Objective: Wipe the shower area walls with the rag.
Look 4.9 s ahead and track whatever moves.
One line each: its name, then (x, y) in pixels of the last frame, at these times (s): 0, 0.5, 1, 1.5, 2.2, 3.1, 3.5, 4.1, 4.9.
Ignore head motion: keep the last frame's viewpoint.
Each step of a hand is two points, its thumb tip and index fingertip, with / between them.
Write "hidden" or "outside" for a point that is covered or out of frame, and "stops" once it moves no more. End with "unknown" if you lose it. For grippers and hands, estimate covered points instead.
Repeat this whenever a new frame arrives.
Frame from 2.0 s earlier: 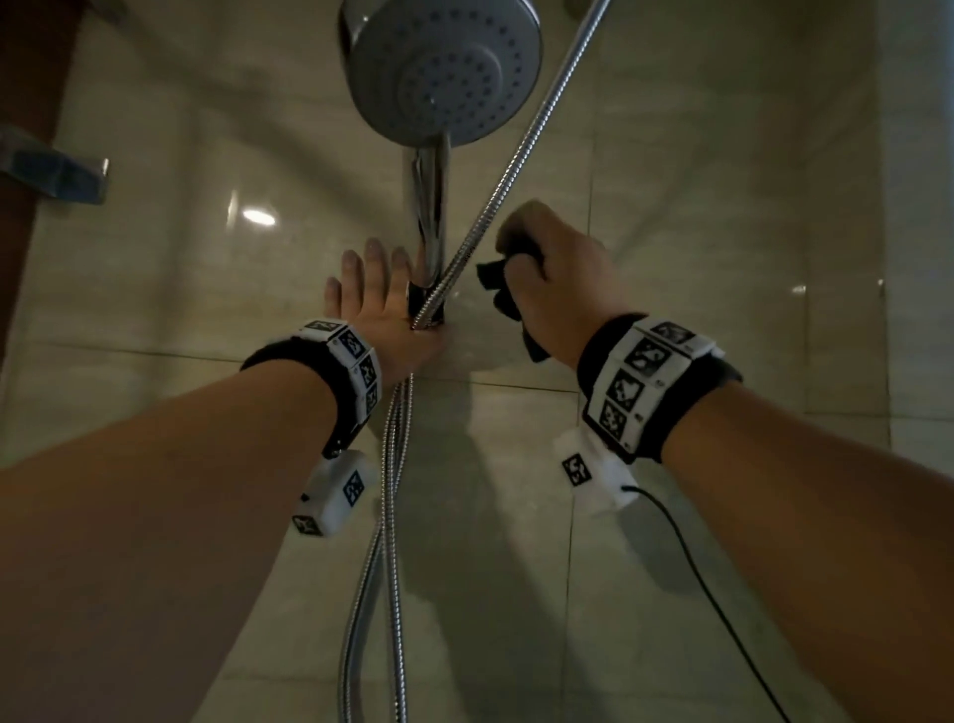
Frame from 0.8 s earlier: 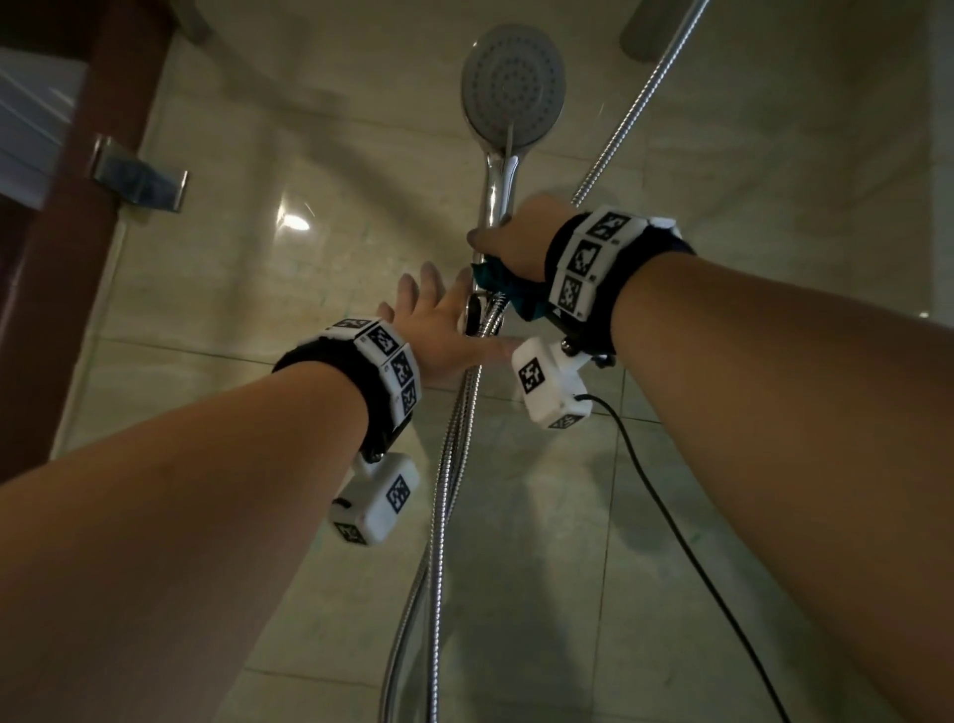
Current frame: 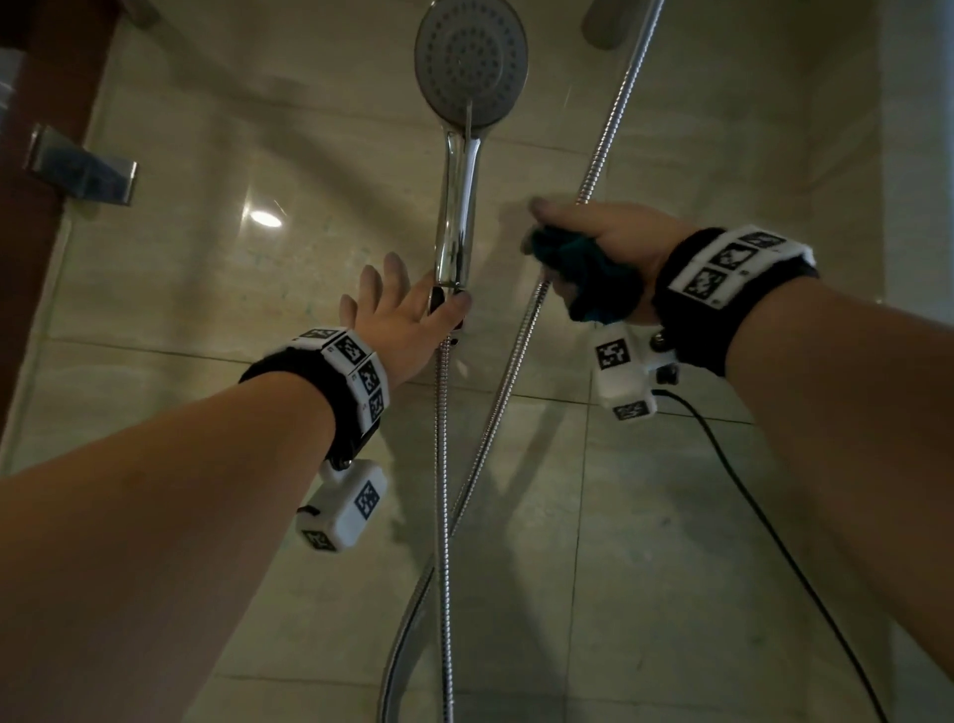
dark teal rag: (586, 273) (646, 286) (540, 240) (522, 313) (498, 355) (740, 233) (623, 370) (615, 185) (359, 204)
metal shower hose: (525, 335) (602, 344) (620, 361) (605, 384) (594, 396) stops
left hand: (468, 302)/(443, 273) (483, 342)/(422, 266) (471, 330)/(424, 269) (469, 334)/(426, 271) (467, 330)/(425, 276) (455, 343)/(388, 309) (476, 371)/(404, 330) (333, 354)/(293, 262) (175, 360)/(125, 260)
right hand: (533, 200)/(535, 244) (666, 243)/(658, 243) (549, 286)/(541, 242) (561, 361)/(532, 313) (541, 400)/(514, 353) (718, 274)/(729, 237) (675, 399)/(624, 347) (621, 160)/(591, 126) (374, 190)/(363, 170)

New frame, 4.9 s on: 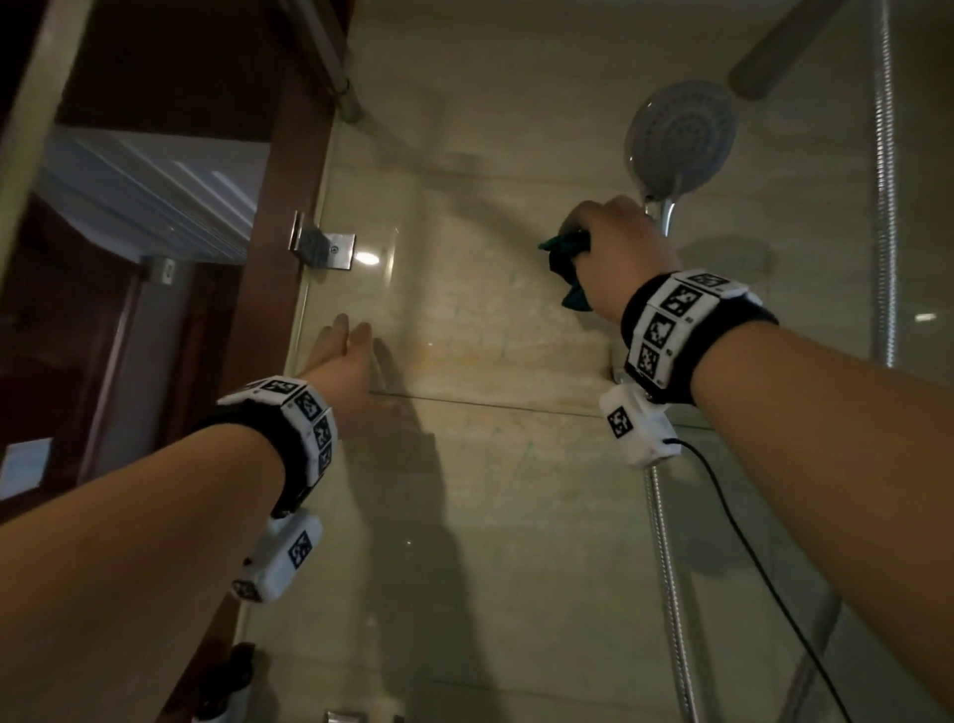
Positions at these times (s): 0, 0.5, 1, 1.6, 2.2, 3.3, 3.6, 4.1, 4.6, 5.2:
dark teal rag: (566, 264) (563, 231) (545, 330) (554, 301) (530, 336) (557, 235) (505, 284) (470, 351) (505, 300) (514, 319)
left hand: (403, 401)/(358, 317) (451, 362)/(369, 272) (446, 366)/(372, 276) (447, 381)/(378, 280) stops
right hand: (586, 252)/(570, 234) (578, 244)/(588, 228) (557, 339)/(559, 324) (567, 303)/(567, 289) (536, 341)/(533, 332) (561, 242)/(553, 216) (512, 306)/(505, 279) (497, 384)/(475, 343) (476, 340)/(503, 291) (462, 366)/(493, 312)

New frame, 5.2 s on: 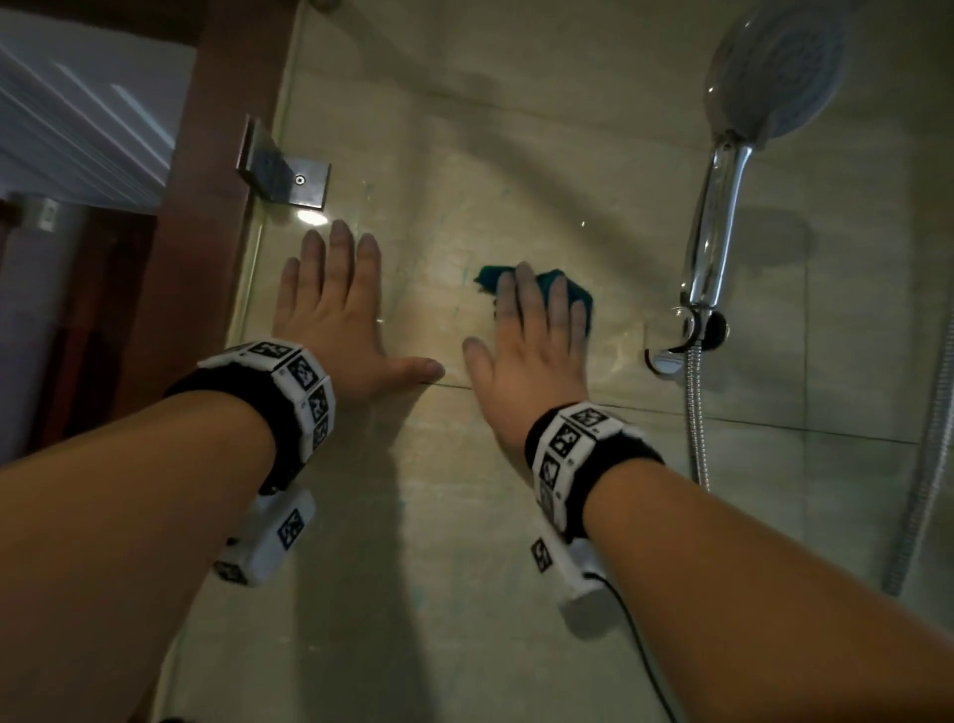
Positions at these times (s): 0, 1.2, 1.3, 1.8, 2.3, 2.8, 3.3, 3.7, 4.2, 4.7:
dark teal rag: (540, 286) (603, 259) (614, 216) (579, 175) (460, 289) (593, 162) (454, 267) (576, 155) (438, 279) (595, 188)
right hand: (473, 343)/(511, 277) (564, 304)/(593, 244) (577, 254)/(606, 201) (540, 224)/(550, 170) (437, 370)/(428, 295) (563, 194)/(565, 170) (421, 330)/(416, 264) (562, 186)/(557, 153) (412, 349)/(400, 284) (561, 217)/(573, 181)

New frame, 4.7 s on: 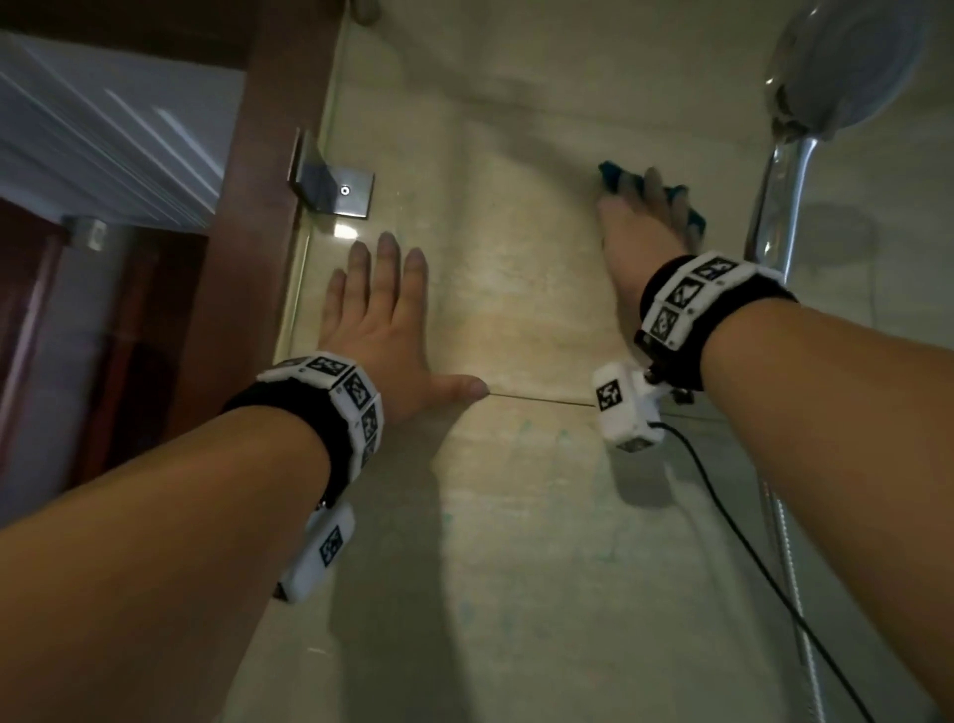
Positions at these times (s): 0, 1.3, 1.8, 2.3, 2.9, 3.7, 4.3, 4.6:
dark teal rag: (642, 189) (677, 188) (543, 136) (436, 308) (448, 137) (427, 290) (371, 290) (379, 272)
left hand: (489, 382)/(411, 247) (486, 381)/(410, 250) (481, 382)/(404, 250) (441, 376)/(352, 257) (444, 381)/(356, 261) (416, 494)/(336, 354) (404, 521)/(332, 374) (401, 538)/(329, 381)
right hand: (608, 220)/(617, 183) (627, 200)/(658, 174) (507, 193)/(506, 146) (444, 369)/(408, 321) (429, 209)/(419, 164) (430, 346)/(390, 299) (369, 361)/(342, 317) (376, 326)/(348, 289)

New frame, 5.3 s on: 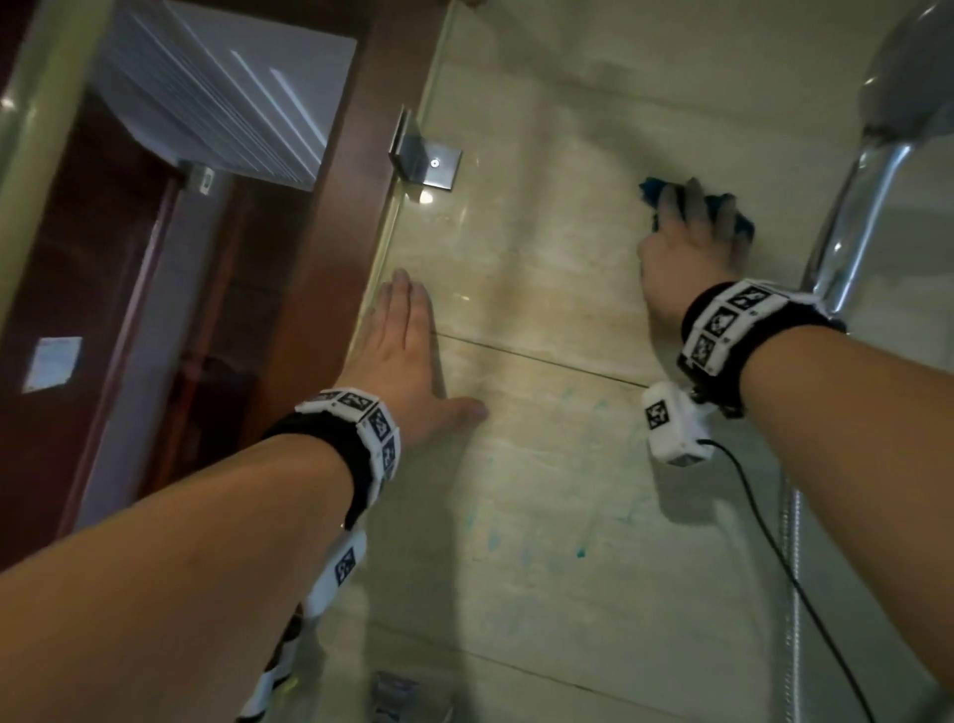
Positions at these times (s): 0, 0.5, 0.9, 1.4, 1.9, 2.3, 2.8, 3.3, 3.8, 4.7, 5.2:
dark teal rag: (701, 206) (588, 184) (566, 231) (442, 274) (427, 281) (558, 211) (498, 271) (485, 272) (668, 244) (640, 137) (703, 202)
left hand: (491, 402)/(413, 280) (495, 382)/(417, 277) (433, 361)/(411, 243) (351, 324)/(345, 220) (340, 316)/(347, 216) (341, 324)/(345, 222) (324, 354)/(339, 262) (316, 396)/(346, 316) (438, 365)/(409, 254) (497, 319)/(438, 213) (486, 337)/(436, 233)
right hand: (660, 245)/(671, 191) (545, 233)/(553, 177) (527, 276)/(528, 224) (422, 328)/(409, 274) (416, 335)/(397, 285) (521, 267)/(517, 211) (477, 331)/(461, 267) (475, 327)/(461, 274) (636, 294)/(637, 232) (604, 184)/(609, 134) (648, 253)/(667, 191)

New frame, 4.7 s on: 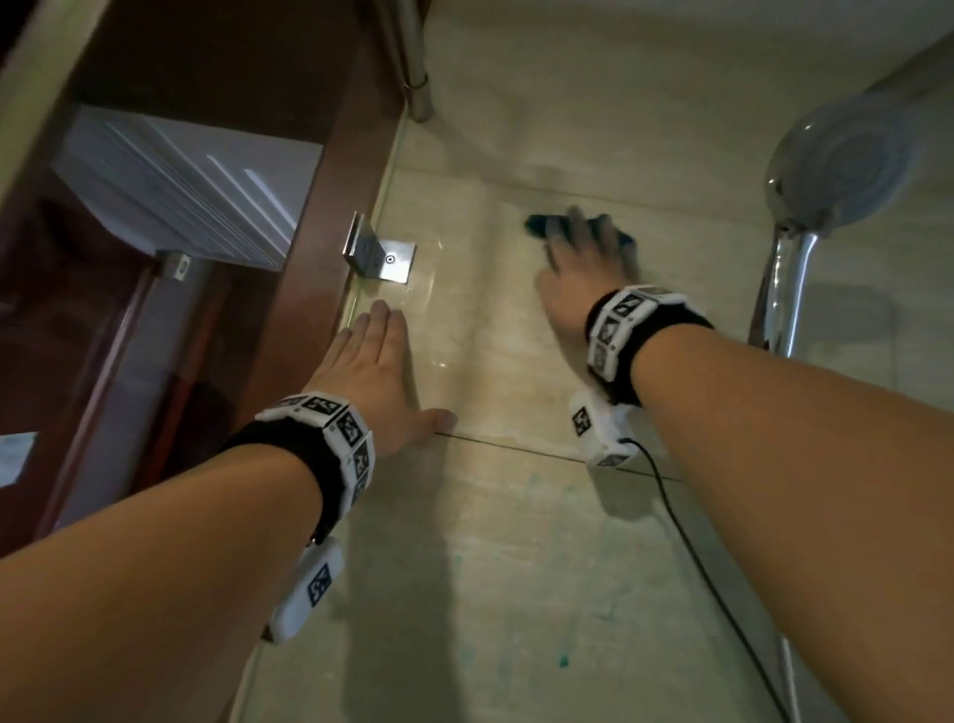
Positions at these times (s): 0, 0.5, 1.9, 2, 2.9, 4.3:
dark teal rag: (581, 230) (646, 285) (544, 432) (540, 433) (415, 410) (324, 603)
left hand: (458, 406)/(396, 305) (447, 426)/(394, 324) outside outside outside outside
right hand: (553, 272)/(554, 227) (601, 333)/(613, 276) (489, 508)/(506, 422) (483, 509)/(502, 426) (372, 485)/(380, 405) outside/(274, 618)

